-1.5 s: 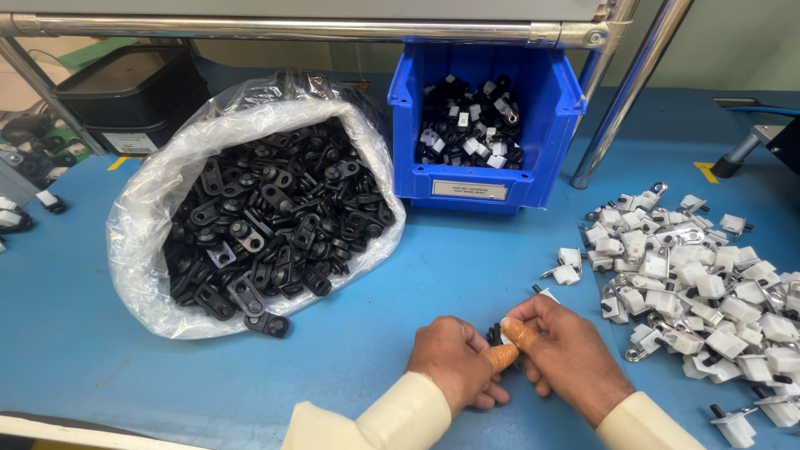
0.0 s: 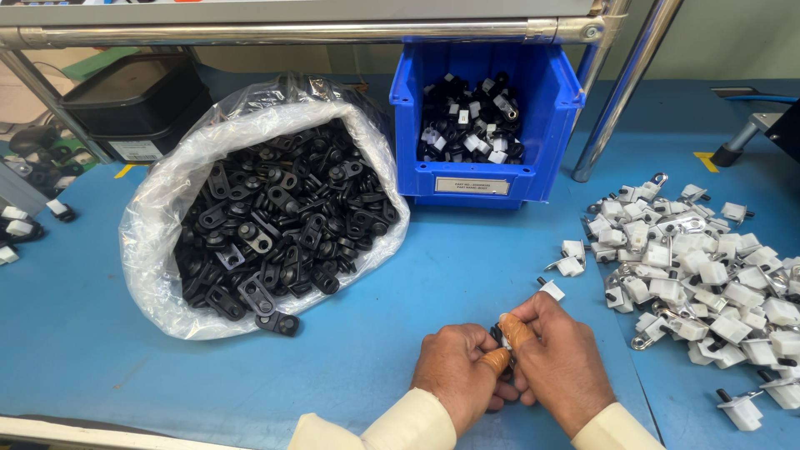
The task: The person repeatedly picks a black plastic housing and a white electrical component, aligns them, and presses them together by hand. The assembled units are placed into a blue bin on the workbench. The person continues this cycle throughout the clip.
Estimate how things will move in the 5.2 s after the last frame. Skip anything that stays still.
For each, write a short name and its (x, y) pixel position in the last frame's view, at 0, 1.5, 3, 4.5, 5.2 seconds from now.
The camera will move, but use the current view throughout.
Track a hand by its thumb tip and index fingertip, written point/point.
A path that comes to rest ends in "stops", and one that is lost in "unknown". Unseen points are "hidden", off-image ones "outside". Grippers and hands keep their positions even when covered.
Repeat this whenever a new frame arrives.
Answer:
black plastic housing: (498, 334) (494, 330) (487, 321) (504, 323) (490, 329)
white component with metal tab: (505, 340) (484, 329) (492, 322) (493, 315) (492, 333)
left hand: (504, 352)/(507, 359) (498, 345)/(484, 323) (504, 339)/(489, 316) (503, 328)/(479, 310) (508, 335)/(505, 325)
right hand: (503, 317)/(510, 329) (514, 322)/(507, 324) (522, 327)/(511, 346) (532, 327)/(518, 343) (525, 335)/(519, 344)

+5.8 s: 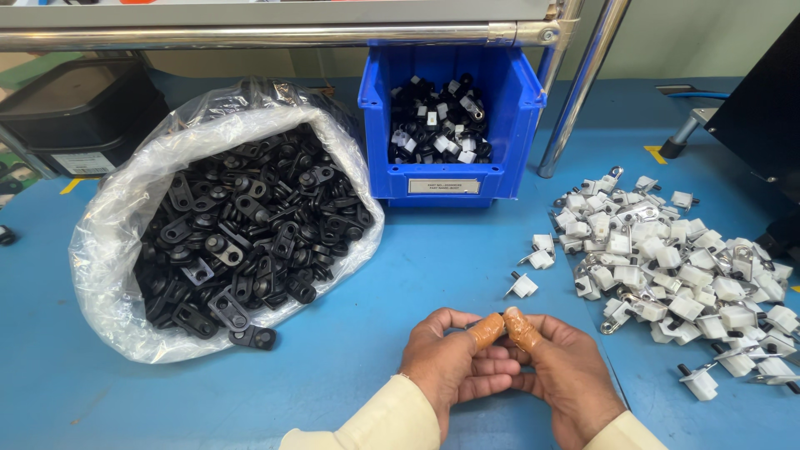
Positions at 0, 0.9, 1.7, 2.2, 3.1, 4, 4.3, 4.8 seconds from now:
black plastic housing: (484, 324) (503, 320) (484, 329) (492, 337) (472, 309) (469, 300) stops
white component with metal tab: (486, 328) (507, 324) (490, 329) (498, 329) (472, 315) (470, 305) stops
left hand: (484, 333)/(484, 328) (494, 329)/(494, 340) (490, 336)/(478, 339) (493, 368)/(465, 313) (469, 326)/(468, 318) (458, 310)/(461, 313) stops
right hand: (517, 313)/(505, 331) (529, 314)/(513, 329) (505, 338)/(498, 332) (520, 325)/(504, 328) (489, 311)/(488, 315) (484, 323)/(484, 316) (484, 325)/(493, 303) (482, 319)/(496, 302)

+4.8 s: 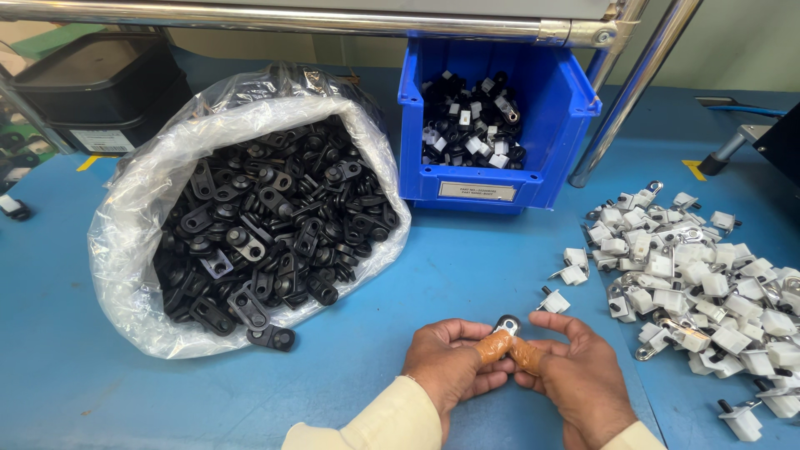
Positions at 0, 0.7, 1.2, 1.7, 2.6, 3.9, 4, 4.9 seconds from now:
black plastic housing: (506, 323) (514, 332) (519, 338) (519, 361) (476, 205) hidden hidden hidden
white component with metal tab: (506, 329) (512, 337) (516, 343) (521, 354) (475, 196) hidden hidden hidden
white component with metal tab: (555, 302) (555, 302) (555, 302) (555, 302) (555, 302) (507, 321) (517, 319) (535, 319)
black plastic housing: hidden hidden hidden hidden hidden hidden (400, 293) (514, 358)
left hand: (501, 337)/(496, 338) (506, 344)/(501, 347) (516, 356)/(507, 349) (525, 380)/(514, 342) (430, 387)/(412, 346) (323, 240)/(334, 227) (382, 291)/(396, 280) (500, 344)/(489, 333)
right hand: (520, 340)/(533, 322) (528, 346)/(536, 335) (544, 364)/(553, 341) (548, 344)/(535, 340) (501, 207)/(501, 201) (497, 333)/(485, 300) (512, 333)/(505, 290) (534, 337)/(541, 312)

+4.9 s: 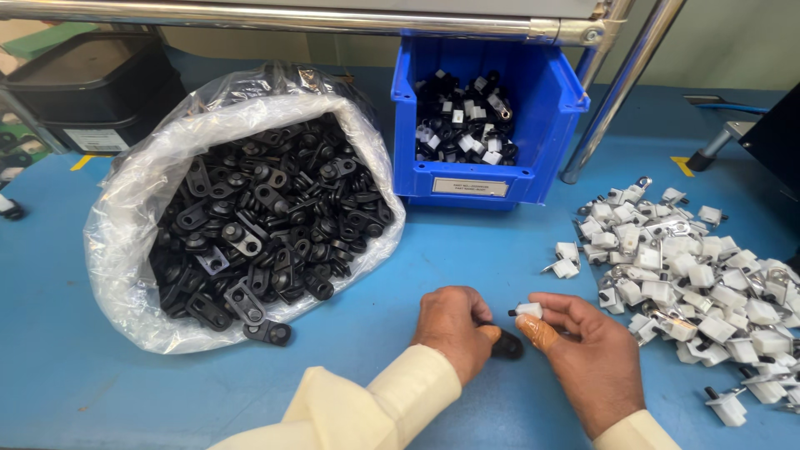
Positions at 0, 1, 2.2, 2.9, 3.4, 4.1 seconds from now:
white component with metal tab: (528, 311) (521, 331) (513, 322) (516, 316) (516, 323) (510, 330)
black plastic housing: (506, 346) (511, 331) (507, 326) (527, 344) (530, 348) (521, 350)
left hand: (493, 333)/(482, 323) (503, 342)/(491, 356) (520, 338)/(500, 349) (525, 333)/(510, 351) (511, 343)/(505, 350) (503, 342)/(485, 342)
right hand: (525, 326)/(532, 302) (520, 344)/(529, 312) (519, 333)/(516, 306) (523, 318)/(516, 313) (525, 332)/(519, 314) (518, 338)/(512, 313)

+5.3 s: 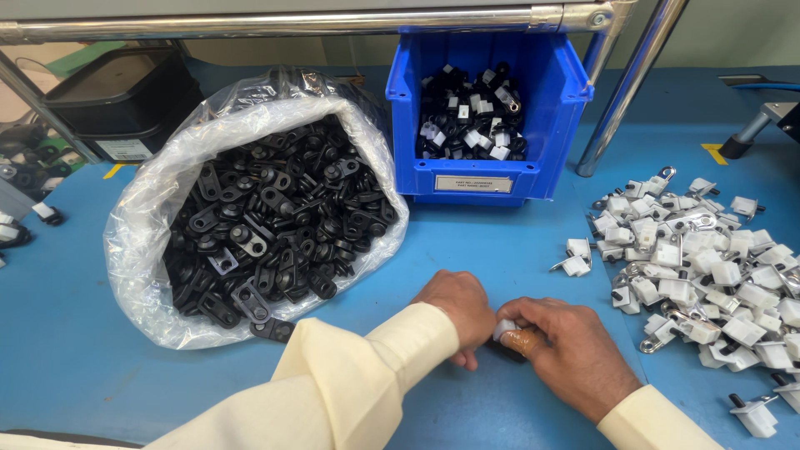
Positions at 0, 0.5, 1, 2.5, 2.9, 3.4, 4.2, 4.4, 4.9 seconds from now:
white component with metal tab: (505, 329) (507, 317) (509, 317) (507, 318) (510, 320) (504, 324) (479, 324) (481, 323) (471, 319)
black plastic housing: (506, 347) (497, 329) (504, 343) (495, 321) (504, 349) (502, 349) (470, 326) (473, 329) (465, 318)
left hand: (484, 321)/(476, 341) (491, 348)/(484, 353) (503, 328)/(494, 349) (503, 344)/(497, 342) (511, 330)/(496, 353) (504, 341)/(503, 360) (479, 350)/(459, 324) (490, 346)/(476, 314) (482, 339)/(472, 306)
right hand: (501, 335)/(501, 316) (506, 322)/(507, 307) (513, 324)/(503, 308) (508, 308)/(512, 320) (512, 312)/(512, 327) (508, 323)/(508, 326) (502, 310)/(496, 341) (500, 318)/(499, 346) (507, 309)/(491, 329)

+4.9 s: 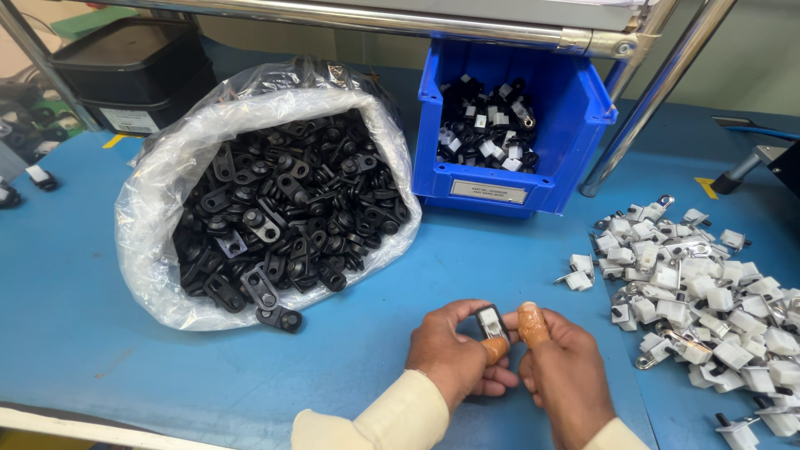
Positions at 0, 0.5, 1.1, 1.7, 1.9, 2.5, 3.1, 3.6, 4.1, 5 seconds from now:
white component with metal tab: (490, 321) (489, 320) (478, 324) (483, 318) (482, 316) (475, 307) (512, 320) (519, 316) (511, 314) (512, 323)
black plastic housing: (484, 320) (482, 319) (481, 331) (478, 319) (492, 317) (474, 311) (507, 319) (517, 312) (507, 312) (509, 320)
left hand: (502, 341)/(490, 309) (497, 341)/(485, 310) (491, 341)/(472, 318) (498, 326)/(480, 311) (485, 337)/(484, 315) (490, 318)/(478, 303) (501, 330)/(498, 328) (506, 328)/(506, 331) (502, 333)/(499, 332) (508, 325)/(500, 343)
right hand: (526, 314)/(507, 333) (513, 331)/(503, 348) (513, 335)/(500, 354) (519, 325)/(505, 324) (525, 303)/(509, 328) (513, 305)/(502, 323) (530, 304)/(517, 314) (538, 305)/(522, 325) (521, 317)/(511, 323) (547, 303)/(526, 321)

